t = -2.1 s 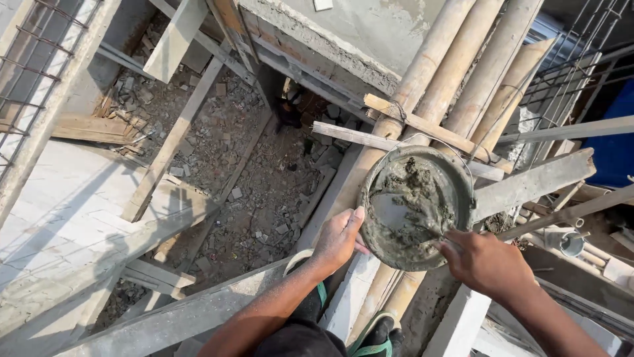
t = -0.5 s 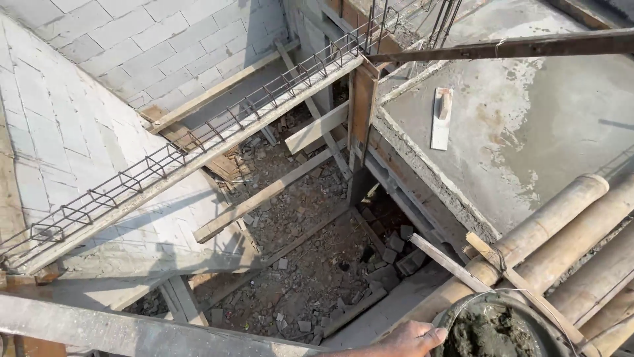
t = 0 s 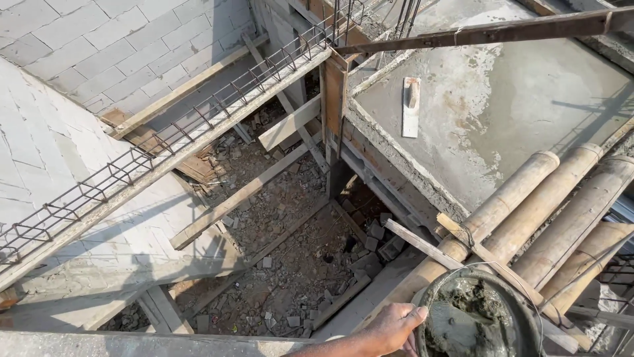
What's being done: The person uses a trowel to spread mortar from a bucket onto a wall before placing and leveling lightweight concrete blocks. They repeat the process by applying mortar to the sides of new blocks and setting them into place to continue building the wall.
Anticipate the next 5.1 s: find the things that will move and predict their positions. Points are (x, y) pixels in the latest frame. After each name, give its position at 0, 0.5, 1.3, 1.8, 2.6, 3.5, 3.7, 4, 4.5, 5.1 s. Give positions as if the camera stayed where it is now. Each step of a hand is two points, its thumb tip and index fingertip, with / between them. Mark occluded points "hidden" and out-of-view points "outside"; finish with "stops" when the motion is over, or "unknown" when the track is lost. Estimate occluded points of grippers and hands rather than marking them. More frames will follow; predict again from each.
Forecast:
trowel with wooden handle: hidden outside outside (510, 356) outside outside outside outside outside outside
left hand: (423, 310)/(423, 325) (424, 311)/(423, 327) (429, 307)/(428, 330) (422, 306)/(422, 327) (431, 310)/(429, 332) (434, 308)/(432, 330) (443, 310)/(441, 330) (450, 316)/(449, 333) (439, 308)/(435, 328) (435, 305)/(434, 323)

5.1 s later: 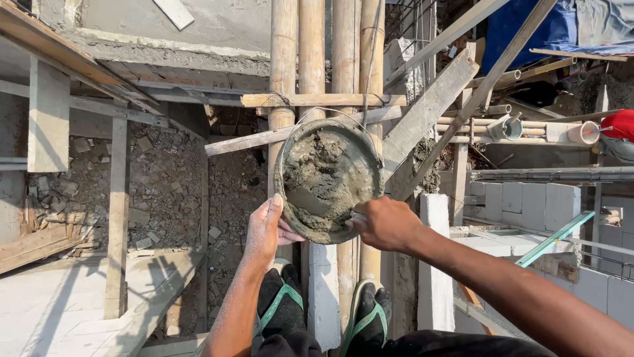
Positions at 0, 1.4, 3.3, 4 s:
trowel with wooden handle: (342, 215) (337, 226) (474, 191) hidden
left hand: (277, 197)/(295, 204) (261, 199)/(277, 208) (237, 277)/(229, 278) (332, 277)/(306, 257)
right hand: (352, 225)/(363, 224) (346, 237)/(354, 229) (487, 191)/(484, 203) unknown

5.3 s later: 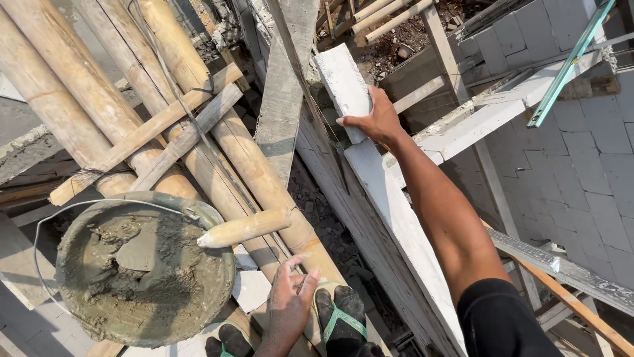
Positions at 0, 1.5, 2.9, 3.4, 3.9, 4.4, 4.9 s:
trowel with wooden handle: (198, 244) (198, 244) (350, 253) (338, 251) (349, 242) (376, 233) (401, 97)
small white concrete block: (345, 89) (305, 290) (292, 267) (289, 276) (286, 266) (308, 287) (354, 112)
left hand: (318, 270)/(300, 257) (295, 288)/(295, 268) (283, 271)/(275, 259) (282, 277)/(272, 265) (280, 275)/(272, 264) (299, 285)/(293, 271) (357, 130)/(343, 129)
right hand: (342, 123)/(363, 92) (322, 272)/(326, 236) (353, 283)/(353, 267) (357, 288)/(353, 271) (356, 284)/(355, 274) (363, 272)/(371, 269) (362, 157)/(389, 138)

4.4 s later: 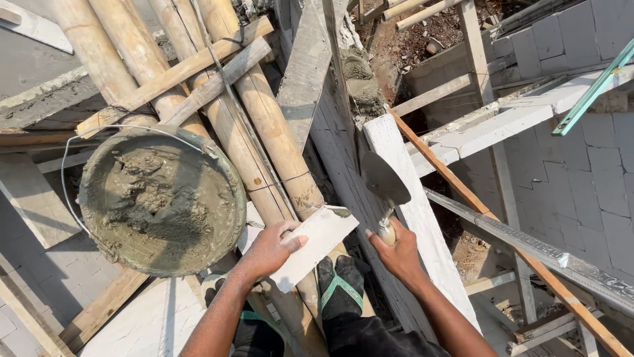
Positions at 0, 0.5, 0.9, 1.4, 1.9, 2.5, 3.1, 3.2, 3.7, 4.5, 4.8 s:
trowel with wooden handle: (387, 201) (437, 57) (395, 42) (400, 24) (394, 22) (397, 28) (393, 29) (393, 26) (395, 23) (395, 42) (394, 48)
small white concrete block: (312, 246) (386, 69) (368, 53) (367, 58) stops
left hand: (306, 234)/(302, 223) (386, 90)/(371, 89) (358, 78)/(333, 81) (361, 69)/(347, 67) (359, 71)/(351, 74) (362, 74)/(351, 78) (362, 75)/(354, 81) (362, 74)/(355, 81) (362, 72)/(349, 77) (358, 89)/(338, 77) (356, 109)/(335, 85)
right hand: (370, 235)/(378, 233) (387, 117)/(417, 102) (364, 92)/(390, 76) (369, 63)/(391, 59) (368, 66)/(388, 55) (371, 71)/(388, 62) (371, 68)/(386, 61) (370, 62)/(384, 61) (366, 54)/(385, 58) (386, 71)/(403, 69) (373, 85)/(391, 80)

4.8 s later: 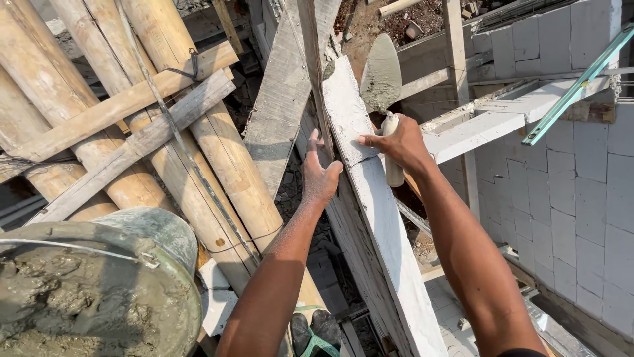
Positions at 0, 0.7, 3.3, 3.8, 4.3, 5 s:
trowel with wooden handle: (384, 101) (451, 139) (434, 106) (421, 112) (468, 118) (402, 111)
small white concrete block: (349, 111) (397, 141) hidden hidden hidden (367, 113)
left hand: (337, 164)/(314, 131) (385, 207)/(358, 179) unknown
right hand: (359, 142)/(379, 133) (411, 193)/(434, 177) (440, 133)/(447, 118) (428, 128)/(427, 112) (450, 147)/(467, 148) (366, 157)/(397, 140)

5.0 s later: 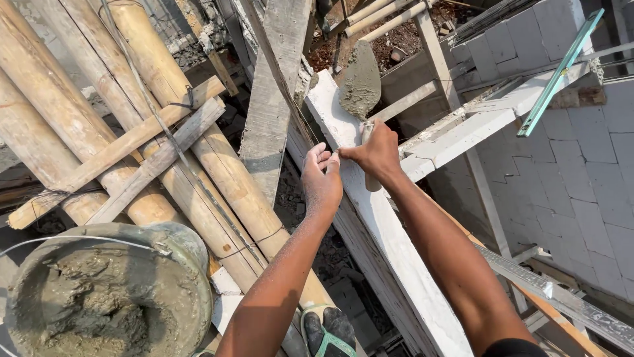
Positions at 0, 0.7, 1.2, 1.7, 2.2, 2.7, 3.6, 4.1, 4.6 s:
trowel with wooden handle: (363, 107) (355, 101) (352, 102) (378, 124) (371, 123) (391, 100) (353, 118) (350, 124) (352, 117)
small white concrete block: (334, 114) (326, 118) (322, 115) (326, 117) (325, 118) (324, 116) (322, 125) (319, 129) (320, 118)
left hand: (336, 156)/(320, 143) (331, 131)/(315, 136) (326, 131)/(313, 130) (328, 135)/(312, 133) (327, 135)/(311, 140) (328, 135)/(312, 138) outside/(267, 341) (230, 336)/(244, 306) (252, 342)/(254, 307)
right hand: (339, 152)/(365, 133) (337, 136)/(356, 121) (335, 137)/(356, 130) (363, 162)/(377, 149) (358, 164)/(370, 155) (349, 125)/(363, 113) (332, 158)/(359, 140) (326, 163)/(353, 148) (324, 157)/(351, 138)

